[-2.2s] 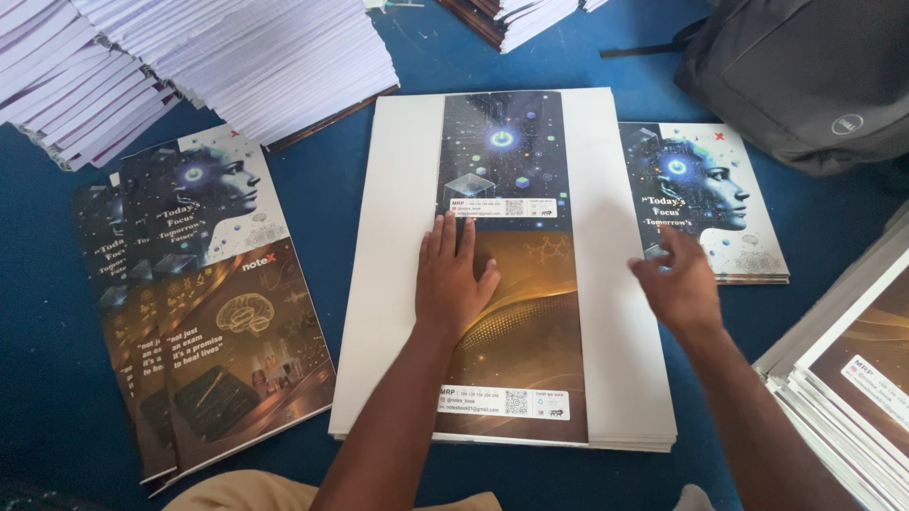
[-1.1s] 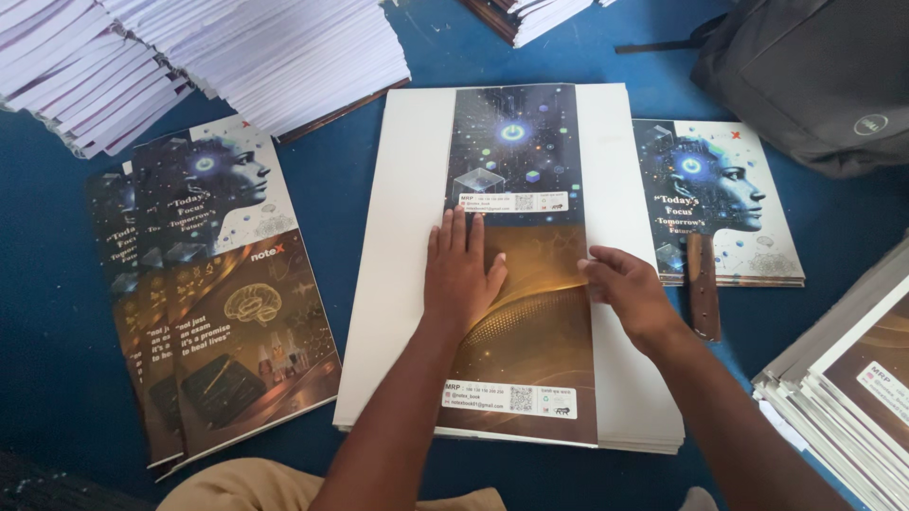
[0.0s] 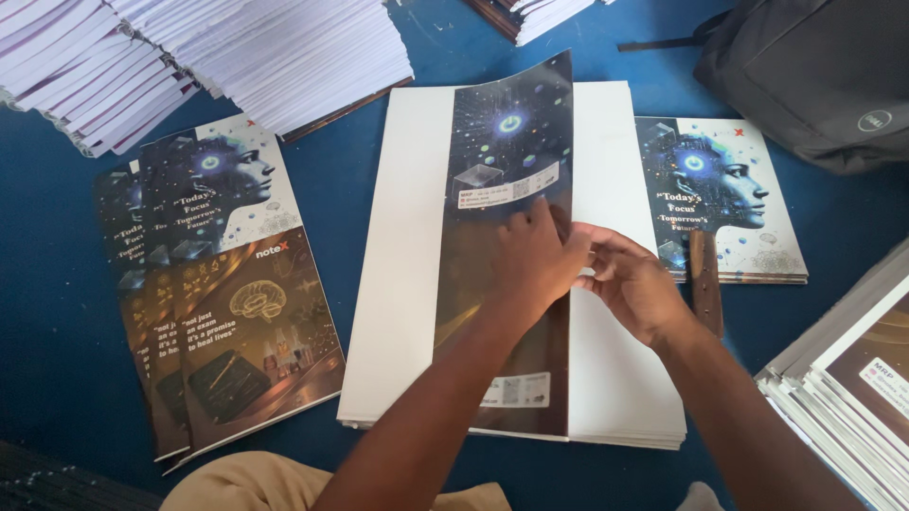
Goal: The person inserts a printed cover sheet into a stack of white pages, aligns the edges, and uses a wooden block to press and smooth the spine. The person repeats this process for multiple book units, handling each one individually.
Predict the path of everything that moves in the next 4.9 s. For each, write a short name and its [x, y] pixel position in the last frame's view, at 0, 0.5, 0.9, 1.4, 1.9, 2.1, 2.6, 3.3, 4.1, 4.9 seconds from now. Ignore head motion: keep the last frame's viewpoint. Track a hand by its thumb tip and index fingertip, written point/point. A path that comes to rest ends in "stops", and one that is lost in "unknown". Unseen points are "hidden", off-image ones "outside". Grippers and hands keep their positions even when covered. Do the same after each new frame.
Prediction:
folded printed cover sheet: [506, 241] [499, 233] [484, 234] [482, 248] [446, 279] [417, 287] [339, 313] [225, 291] [211, 269] [224, 271]
left hand: [580, 235]/[542, 208] [549, 213]/[518, 162] [491, 189]/[457, 120] [457, 201]/[399, 164] [390, 271]/[346, 237] [366, 288]/[323, 249] [278, 324]/[240, 266] [159, 278]/[128, 231] [138, 276]/[127, 257] [155, 280]/[146, 262]
right hand: [601, 271]/[572, 232] [580, 280]/[573, 255] [576, 284]/[572, 258] [578, 282]/[570, 260] [575, 285]/[570, 260] stops

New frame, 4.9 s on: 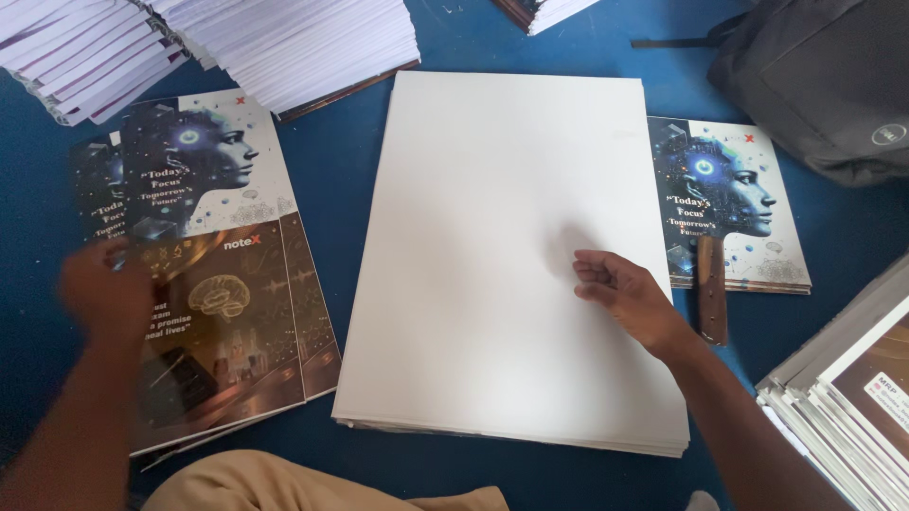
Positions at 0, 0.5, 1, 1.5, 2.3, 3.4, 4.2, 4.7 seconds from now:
printed cover sheet with white back: [516, 248] [516, 248] [516, 248] [516, 248] [516, 248] [531, 251] [542, 250] [561, 254]
left hand: [135, 265]/[124, 245] [204, 221]/[196, 194] [320, 224]/[312, 196] [385, 258]/[374, 226] [415, 277]/[397, 248] [416, 280]/[397, 248] [389, 269]/[369, 247] [409, 275]/[400, 254]
right hand: [577, 287]/[575, 258] [576, 288]/[576, 259] [578, 287]/[575, 258] [582, 288]/[578, 260] [614, 289]/[662, 247] [642, 267]/[675, 253] [681, 258]/[694, 244] [707, 266]/[709, 244]

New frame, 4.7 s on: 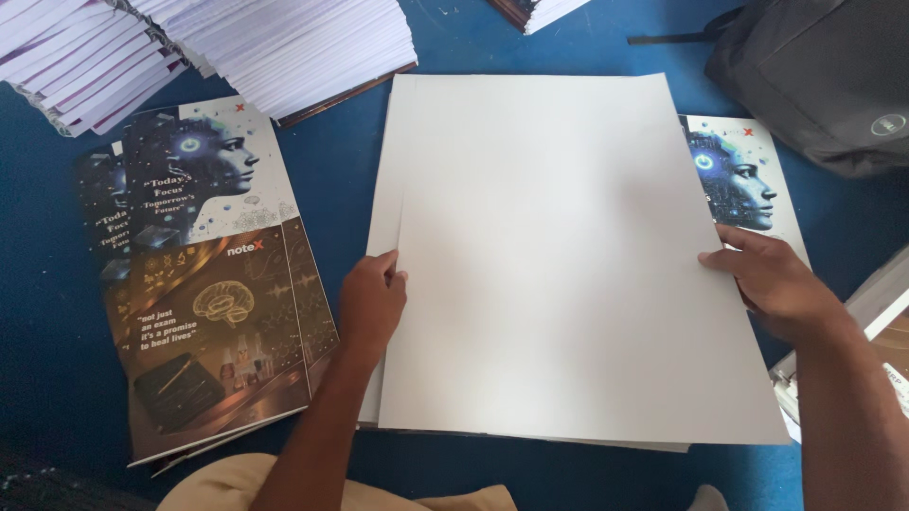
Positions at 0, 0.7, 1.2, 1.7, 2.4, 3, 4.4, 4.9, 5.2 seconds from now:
printed cover sheet with white back: [557, 248] [563, 255] [555, 256] [577, 254] [555, 247] [534, 239] [515, 238] stops
left hand: [405, 274]/[395, 252] [421, 276]/[414, 254] [437, 274]/[429, 254] [441, 277]/[429, 255] [449, 286]/[459, 268] [477, 266]/[472, 269] [462, 274]/[430, 241] [457, 276]/[425, 237] [454, 276]/[424, 237]
right hand: [704, 258]/[706, 236] [674, 224]/[694, 215] [633, 260]/[617, 204] [606, 262]/[645, 200] [549, 285]/[595, 206] [515, 280]/[556, 199] [536, 245]/[573, 193] [530, 248]/[564, 196] [529, 248]/[563, 198]

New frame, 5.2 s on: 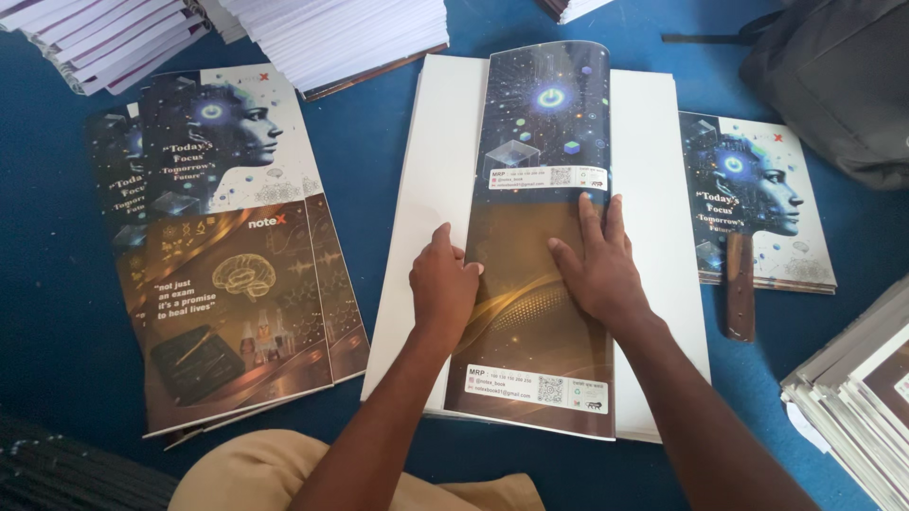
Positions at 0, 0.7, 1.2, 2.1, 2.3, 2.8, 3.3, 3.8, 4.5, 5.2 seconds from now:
wooden block: [740, 287] [740, 287] [740, 287] [740, 287] [740, 287] [740, 287] [740, 287] [740, 287] [727, 279] [648, 226]
left hand: [476, 268]/[447, 228] [475, 270]/[473, 230] [498, 261]/[488, 247] [519, 238]/[497, 215] [520, 238]/[498, 213] [520, 240]/[496, 207] [517, 241]/[494, 208] [523, 243]/[503, 195] stops
right hand: [553, 244]/[588, 196] [549, 248]/[585, 199] [549, 247]/[582, 201] [546, 248]/[596, 210] [547, 249]/[595, 212] [546, 249]/[590, 212] [557, 245]/[590, 213] [630, 246]/[639, 224] [723, 285]/[754, 276] [658, 248]/[660, 216]

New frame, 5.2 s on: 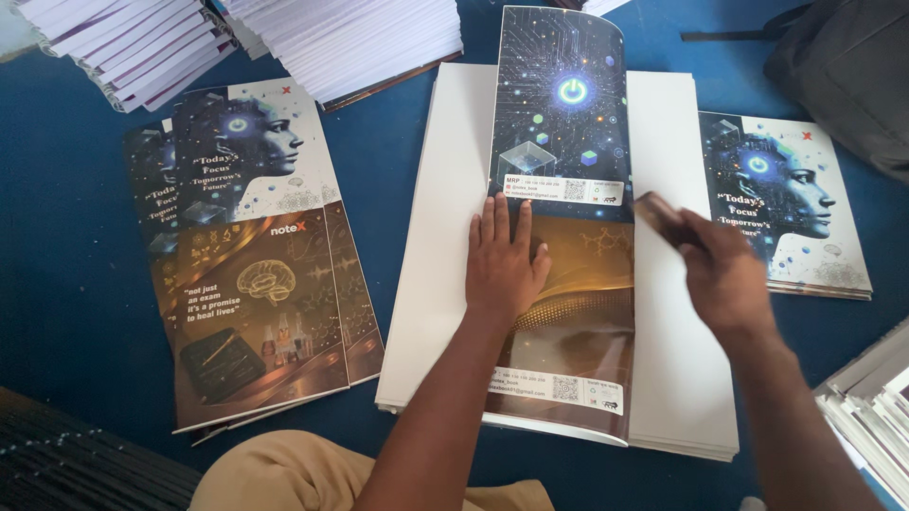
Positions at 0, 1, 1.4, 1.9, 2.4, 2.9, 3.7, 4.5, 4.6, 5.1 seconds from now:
wooden block: [673, 227] [614, 261] [620, 233] [620, 206] [620, 185] [619, 172] [619, 147] [617, 130] [617, 128] [617, 117]
right hand: [687, 249]/[689, 215] [623, 277]/[618, 242] [632, 252]/[627, 219] [629, 223]/[629, 192] [628, 204]/[630, 174] [624, 190]/[630, 161] [621, 164]/[630, 138] [620, 147]/[630, 124] [620, 146]/[629, 122] [619, 136]/[632, 113]

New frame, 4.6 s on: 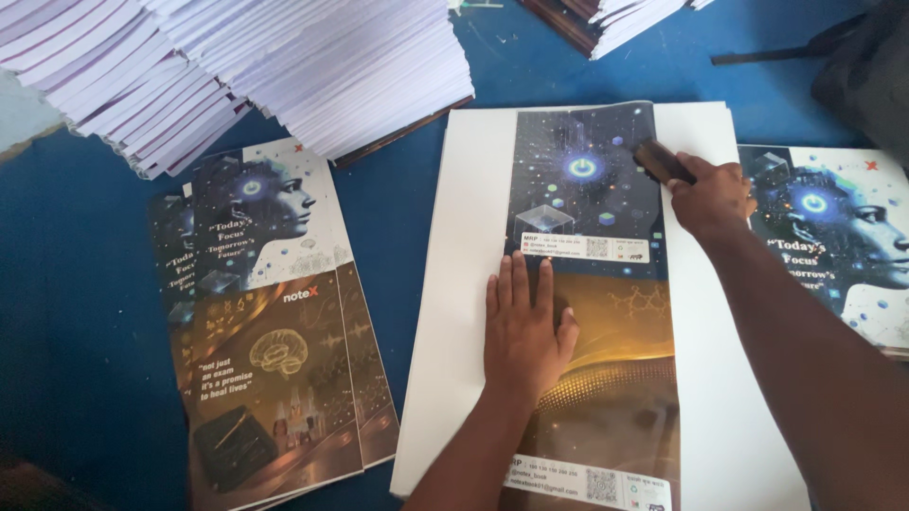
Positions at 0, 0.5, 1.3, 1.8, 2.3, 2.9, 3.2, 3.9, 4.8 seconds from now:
wooden block: [666, 166] [666, 154] [667, 135] [667, 132] [658, 146] [655, 164] [657, 172] [659, 196] [665, 240]
right hand: [672, 183]/[682, 155] [670, 172]/[684, 144] [666, 151]/[682, 122] [665, 148]/[683, 120] [661, 161]/[674, 133] [660, 180]/[670, 152] [661, 190]/[670, 161] [665, 212]/[671, 180] [671, 258]/[673, 223]

